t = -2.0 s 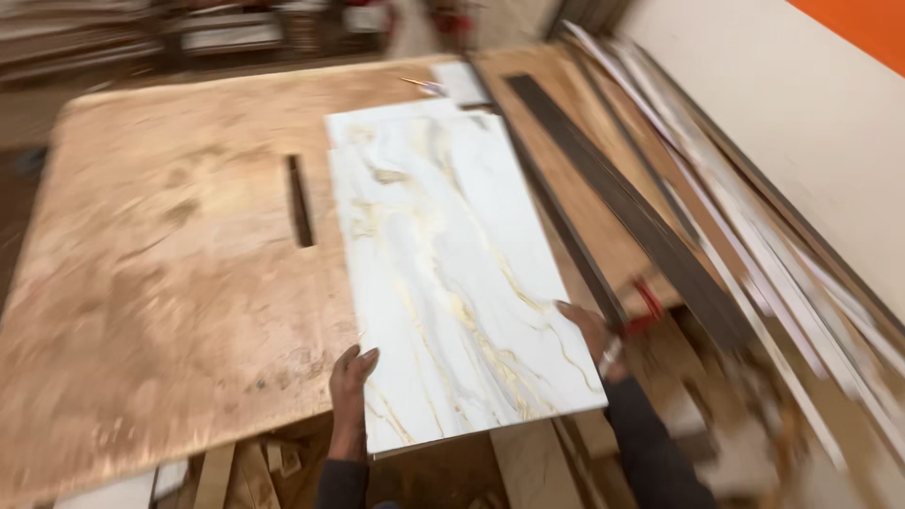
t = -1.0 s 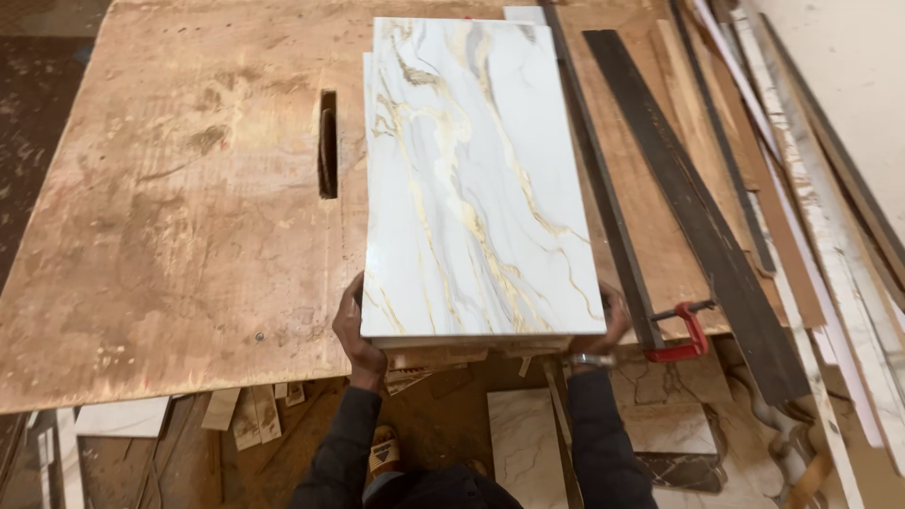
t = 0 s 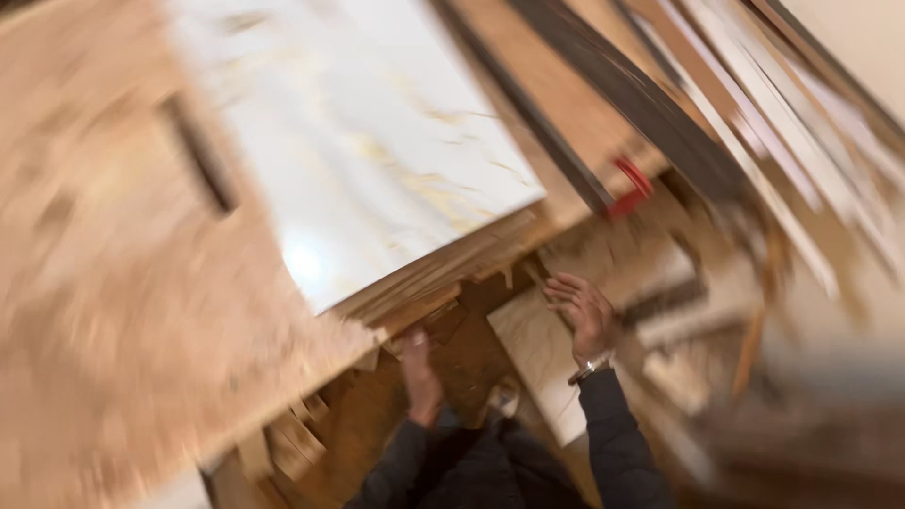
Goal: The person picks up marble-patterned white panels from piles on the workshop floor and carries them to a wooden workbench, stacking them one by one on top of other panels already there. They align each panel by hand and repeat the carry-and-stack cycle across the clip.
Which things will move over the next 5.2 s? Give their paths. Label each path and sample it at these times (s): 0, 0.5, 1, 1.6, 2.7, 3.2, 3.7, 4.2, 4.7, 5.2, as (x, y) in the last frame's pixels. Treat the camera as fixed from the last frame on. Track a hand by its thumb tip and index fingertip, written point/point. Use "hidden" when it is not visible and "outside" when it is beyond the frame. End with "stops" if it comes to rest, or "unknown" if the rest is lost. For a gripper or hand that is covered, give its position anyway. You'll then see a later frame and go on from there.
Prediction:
bunch of grey-veined marble panels: hidden hidden outside outside outside outside outside outside (437, 177) (356, 83)
left hand: (417, 331)/(414, 313) (556, 438)/(555, 471) outside outside outside outside outside outside (352, 293)/(367, 300) (317, 257)/(279, 237)
right hand: (589, 289)/(563, 270) outside outside outside outside outside outside outside (615, 260)/(611, 287) (576, 124)/(565, 114)

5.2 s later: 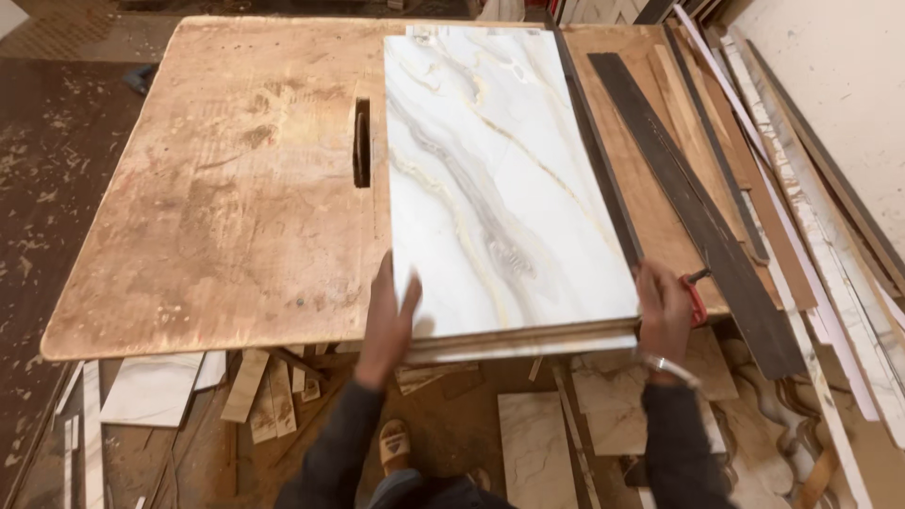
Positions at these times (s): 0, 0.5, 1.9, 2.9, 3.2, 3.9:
bunch of grey-veined marble panels: (498, 177) (494, 162) (481, 131) stops
left hand: (409, 276)/(386, 250) (402, 268)/(385, 239) (272, 355)/(279, 339) outside outside outside
right hand: (646, 277)/(640, 266) (605, 273)/(627, 264) (354, 334)/(358, 333) (152, 239)/(214, 226) (158, 242)/(206, 237) (99, 252)/(120, 267)

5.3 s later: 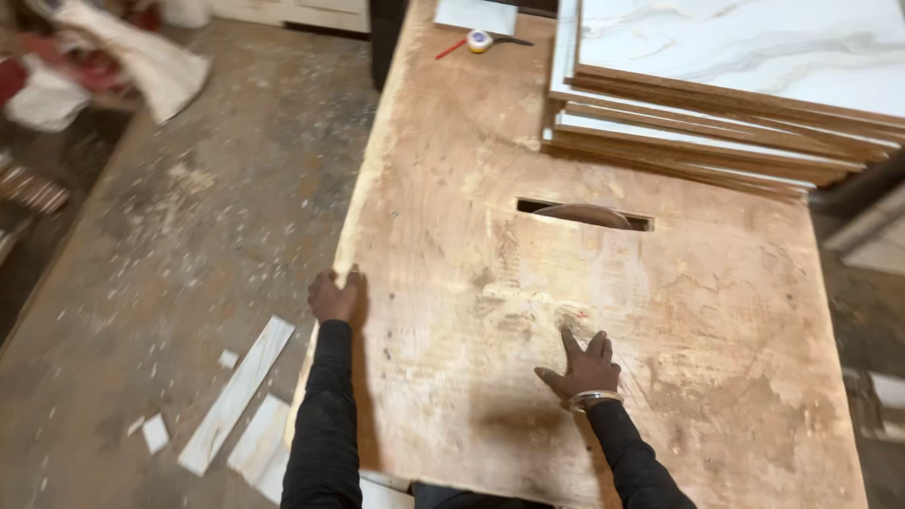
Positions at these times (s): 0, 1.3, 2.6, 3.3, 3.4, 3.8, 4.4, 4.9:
single grey and gold veined marble panel: hidden hidden (705, 203) (661, 392) (657, 378) (656, 372) (640, 375) (570, 376)
left hand: (359, 265)/(330, 266) (379, 200)/(351, 206) (528, 224)/(577, 197) (512, 382)/(535, 329) (518, 373)/(540, 319) (530, 376)/(546, 310) (513, 365)/(537, 300) (465, 278)/(508, 262)
right hand: (537, 373)/(566, 326) (585, 325)/(610, 294) (891, 273)/(890, 305) (783, 493)/outside (766, 488)/outside (741, 499)/outside outside outside

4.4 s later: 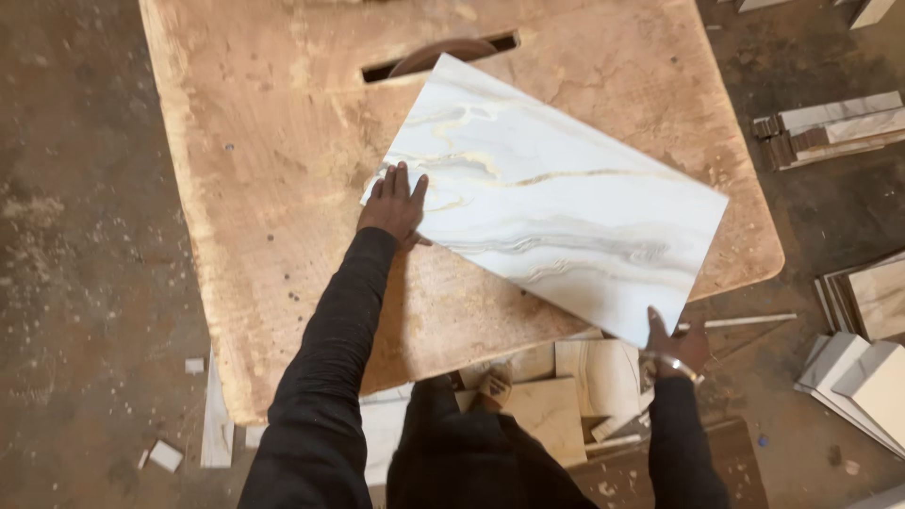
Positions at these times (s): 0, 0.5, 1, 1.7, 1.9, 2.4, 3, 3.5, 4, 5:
single grey and gold veined marble panel: (549, 201) (487, 231) (514, 224) (583, 169) (583, 167) (551, 210) (465, 237) (460, 239) (533, 228) (590, 128)
left hand: (427, 246)/(423, 170) (344, 180)/(382, 143) (383, 232)/(396, 162) (480, 245)/(460, 185) (481, 243)/(462, 185) (418, 232)/(425, 173) (332, 169)/(370, 141) (330, 160)/(369, 136) (403, 231)/(414, 172) (513, 231)/(478, 187)
right hand: (644, 302)/(675, 311) (541, 378)/(566, 390) (604, 350)/(609, 377) (727, 207)/(740, 225) (725, 216)/(739, 233) (649, 331)/(661, 348) (494, 390)/(496, 410) (495, 386)/(494, 414) (634, 340)/(633, 366) (727, 115)/(750, 141)

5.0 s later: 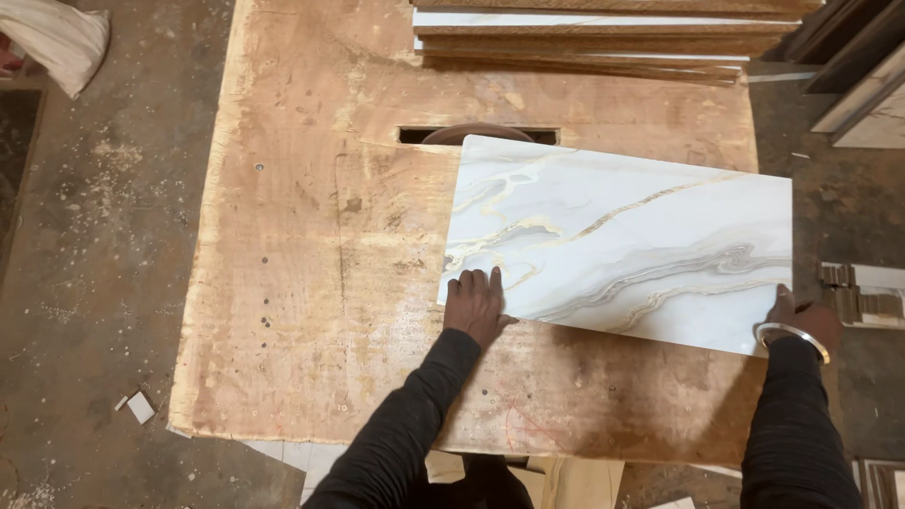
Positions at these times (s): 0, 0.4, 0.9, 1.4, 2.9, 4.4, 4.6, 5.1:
single grey and gold veined marble panel: (619, 243) (611, 248) (582, 287) (577, 303) (387, 294) (334, 254) (349, 275) (438, 312)
left hand: (511, 322)/(489, 268) (503, 321)/(483, 267) (455, 323)/(451, 266) (450, 327)/(413, 254) (365, 439)/(297, 416) (263, 368)/(197, 313) (291, 410)/(225, 362) (461, 478)/(400, 458)
right hand: (774, 273)/(794, 307) (766, 303)/(783, 328) (700, 438)/(703, 448) (646, 422)/(714, 447) (516, 278)/(530, 215) (460, 298)/(497, 246) (480, 294)/(509, 236) (556, 246)/(552, 193)

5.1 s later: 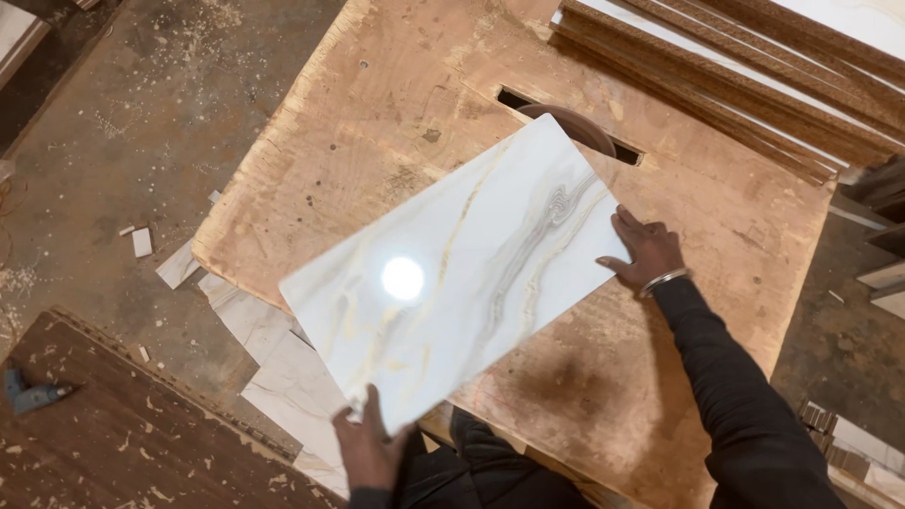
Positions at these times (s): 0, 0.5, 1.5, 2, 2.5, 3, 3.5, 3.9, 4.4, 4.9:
single grey and gold veined marble panel: (460, 271) (486, 282) (390, 179) (385, 132) (390, 153) (389, 263) (355, 306) (232, 250) (150, 233) (72, 166)
left hand: (413, 427)/(367, 384) (456, 463)/(411, 414) (230, 238)/(245, 185) (231, 153)/(252, 99) (247, 176)/(246, 126) (242, 322)/(194, 289) (214, 381)/(232, 394) (70, 337)/(115, 359) (37, 339)/(58, 380) outside
right hand: (593, 261)/(610, 213) (615, 252)/(625, 202) (502, 264)/(540, 233) (471, 247)/(515, 225) (482, 262)/(525, 238) (528, 322)/(554, 298) (493, 291)/(533, 264) (368, 211)/(401, 206) (269, 141)/(301, 128) (167, 77)/(199, 65)

